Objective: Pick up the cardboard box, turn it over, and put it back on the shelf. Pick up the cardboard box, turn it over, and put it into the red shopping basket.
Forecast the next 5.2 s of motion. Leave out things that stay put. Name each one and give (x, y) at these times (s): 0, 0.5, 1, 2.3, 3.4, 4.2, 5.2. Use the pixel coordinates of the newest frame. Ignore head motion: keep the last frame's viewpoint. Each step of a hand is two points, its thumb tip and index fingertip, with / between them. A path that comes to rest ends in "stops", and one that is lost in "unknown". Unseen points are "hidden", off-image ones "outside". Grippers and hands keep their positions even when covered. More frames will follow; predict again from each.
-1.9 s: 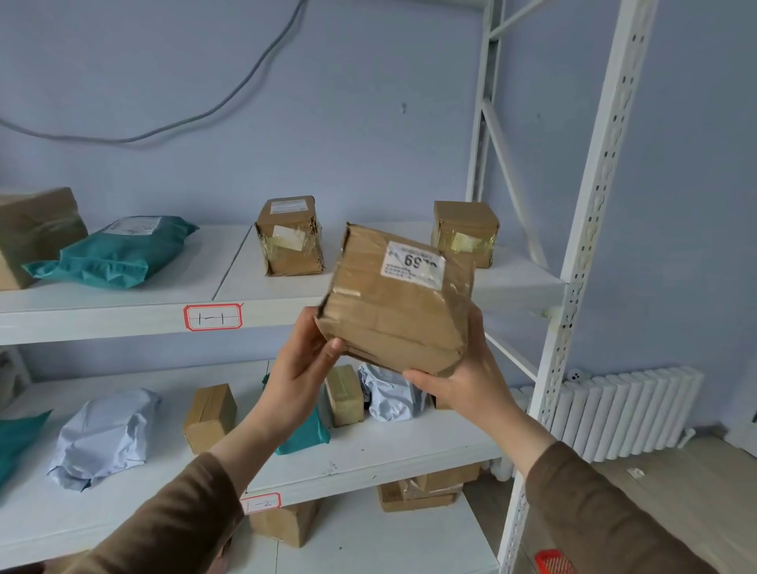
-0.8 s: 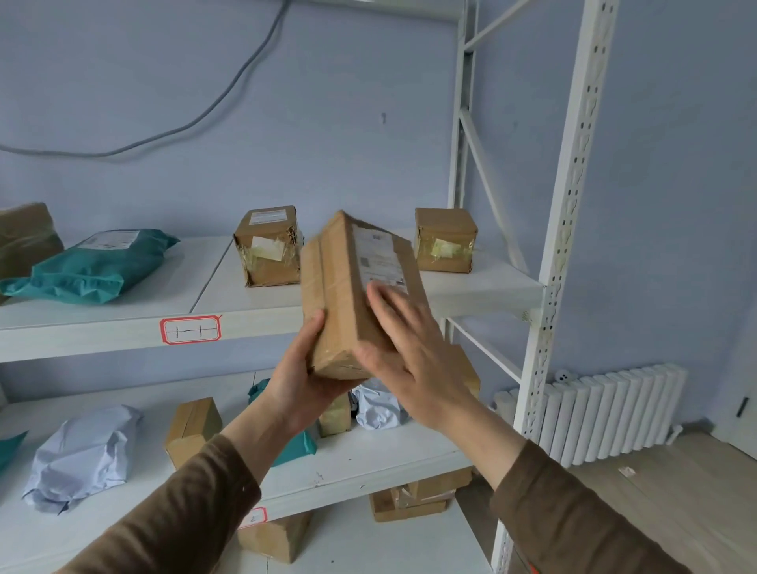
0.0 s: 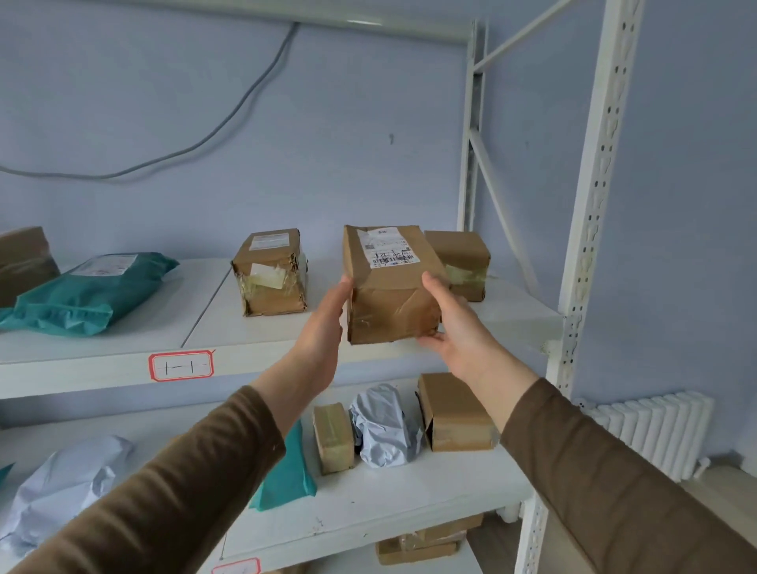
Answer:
crumpled cardboard box with labels: (392, 284) (370, 262) stops
flat cardboard box with handwritten label: (461, 263) (461, 263) (461, 263) (498, 271) (522, 370) (496, 378) (519, 349)
left hand: (352, 274)/(351, 280) (354, 248)/(358, 259) (374, 224)/(359, 205) (478, 269)/(462, 279) (532, 443)/(483, 338) (505, 496)/(439, 395) (515, 395)/(479, 354)
right hand: (419, 275)/(425, 289) (389, 245)/(392, 262) (420, 240)/(419, 236) (540, 279)/(526, 278) (557, 376)/(526, 374) (553, 389)/(544, 352) (551, 368)/(537, 355)

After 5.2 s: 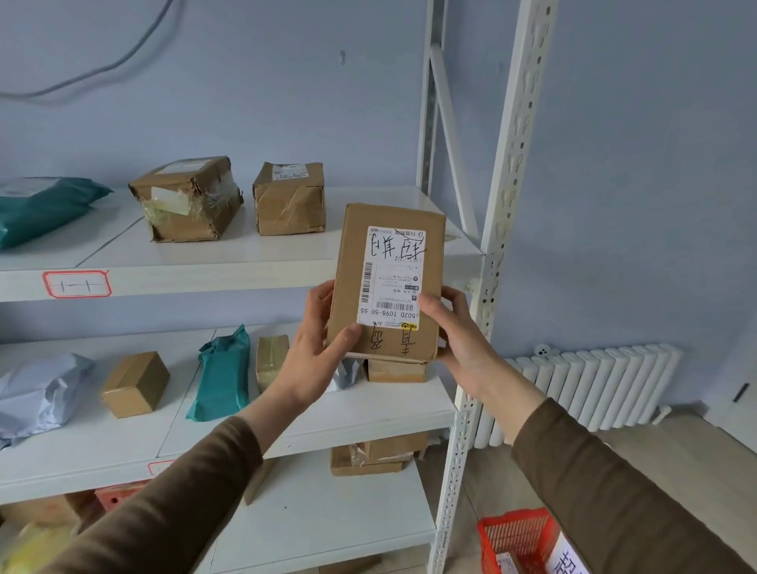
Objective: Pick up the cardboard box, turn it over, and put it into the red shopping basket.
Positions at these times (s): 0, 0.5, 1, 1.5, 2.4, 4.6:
flat cardboard box with handwritten label: (388, 282) (416, 413) (416, 362) (486, 397) (588, 474) outside
left hand: (363, 324)/(344, 285) (397, 435)/(410, 344) (403, 383)/(404, 373) (475, 408)/(494, 419) (620, 487)/(608, 492) outside
right hand: (414, 301)/(424, 292) (423, 425)/(403, 360) (461, 384)/(478, 364) (539, 429)/(526, 418) (661, 477)/(651, 488) outside

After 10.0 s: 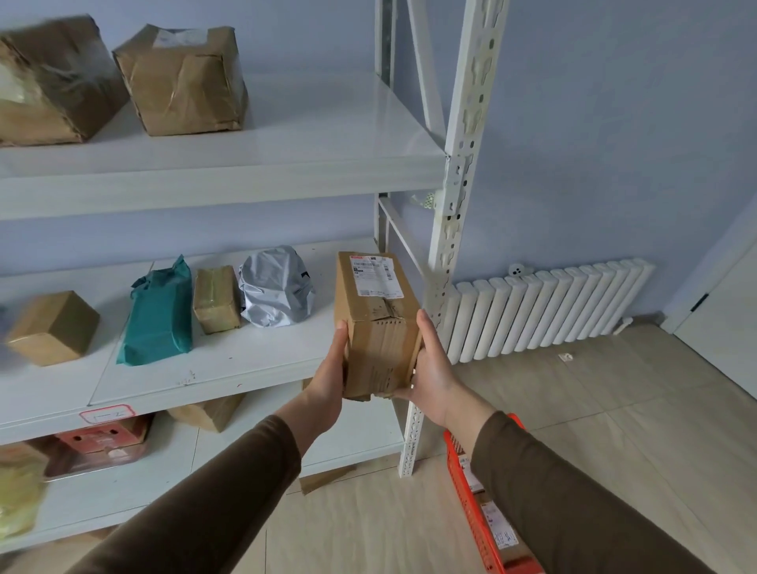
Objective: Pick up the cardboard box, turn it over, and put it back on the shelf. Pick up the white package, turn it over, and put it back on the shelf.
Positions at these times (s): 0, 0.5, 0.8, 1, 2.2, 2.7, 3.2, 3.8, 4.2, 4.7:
smooth brown cardboard box: (377, 323) (360, 278) (357, 268) stops
white plastic package: (276, 286) (276, 286) (276, 286) (276, 286) (272, 291) (291, 294) (320, 323) (282, 333) (327, 333) (340, 340)
left hand: (339, 319)/(372, 324) (342, 267)/(346, 281) (346, 271)/(344, 275) (350, 265)/(341, 272) (259, 290)/(257, 288) (248, 280)/(265, 289) (283, 291)/(278, 281) (260, 339)/(289, 333) (315, 372)/(271, 304) (311, 373)/(315, 330)
right hand: (418, 309)/(386, 320) (380, 272)/(377, 279) (377, 265)/(371, 263) (380, 262)/(375, 264) (284, 289)/(284, 287) (315, 300)/(315, 292) (357, 318)/(348, 324) (309, 356)/(310, 323) (365, 341)/(351, 336) (360, 340)/(347, 346)

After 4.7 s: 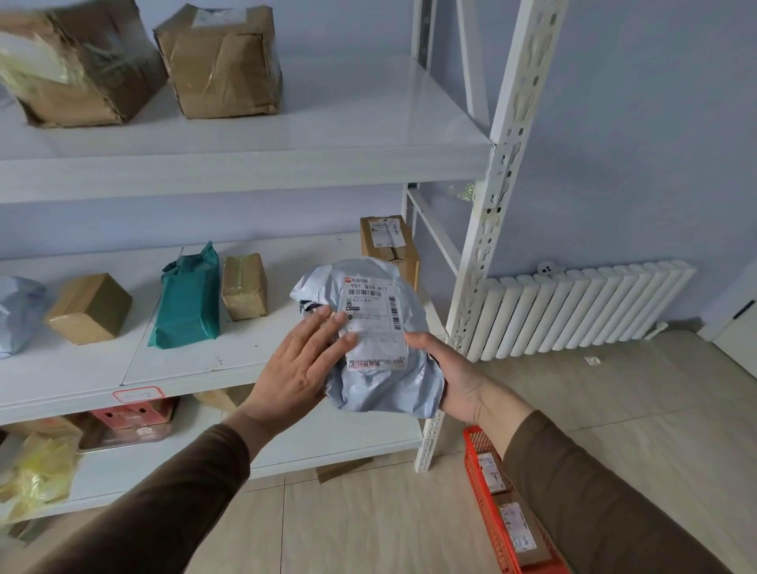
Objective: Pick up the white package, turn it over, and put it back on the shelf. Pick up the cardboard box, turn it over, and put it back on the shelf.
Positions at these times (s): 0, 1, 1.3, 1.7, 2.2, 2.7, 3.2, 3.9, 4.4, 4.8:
white plastic package: (374, 336) (307, 270) (313, 265) stops
small taped cardboard box: (244, 285) (244, 285) (244, 285) (244, 285) (245, 282) (247, 289) (291, 302) (259, 312) (275, 319) (285, 313)
left hand: (342, 369)/(349, 325) (300, 275)/(288, 279) (307, 266)/(298, 273) (311, 264)/(302, 275) (230, 275)/(212, 267) (217, 276)/(228, 287) (227, 294)/(232, 283) (225, 326)/(271, 327) (265, 346)/(260, 309) (256, 323)/(259, 307)
right hand: (397, 339)/(381, 342) (318, 261)/(331, 275) (326, 266)/(339, 275) (335, 278)/(349, 272) (251, 282)/(265, 272) (241, 272)/(255, 275) (327, 305)/(298, 304) (221, 362)/(253, 314) (289, 364)/(301, 311) (306, 313)/(304, 302)

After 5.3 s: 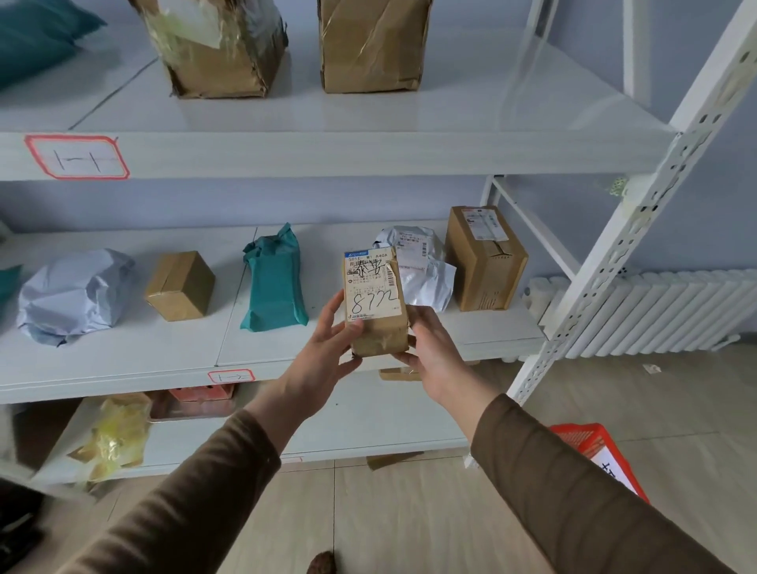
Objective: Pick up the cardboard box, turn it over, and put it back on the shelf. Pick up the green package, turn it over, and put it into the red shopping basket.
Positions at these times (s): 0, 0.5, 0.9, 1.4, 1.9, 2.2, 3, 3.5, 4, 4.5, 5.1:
small taped cardboard box: (375, 301) (336, 276) (336, 269) stops
green plastic package: (273, 281) (273, 281) (273, 281) (273, 281) (267, 273) (266, 277) (326, 369) (302, 341) (366, 333) (382, 348) (417, 362)
left hand: (363, 320)/(349, 292) (330, 289)/(323, 285) (330, 281)/(325, 277) (290, 255)/(279, 239) (250, 300)/(246, 292) (248, 332)/(239, 316) (273, 374)/(304, 385) (290, 385)/(304, 369) (334, 423)/(309, 356) (326, 397)/(309, 350) (391, 413)/(392, 397)
right hand: (407, 309)/(396, 312) (353, 276)/(355, 288) (354, 278)/(351, 278) (323, 261)/(320, 249) (270, 290)/(280, 287) (268, 316)/(288, 308) (338, 378)/(342, 375) (307, 411)/(332, 378) (317, 391)/(338, 365) (378, 367)/(376, 357) (423, 417)/(426, 400)

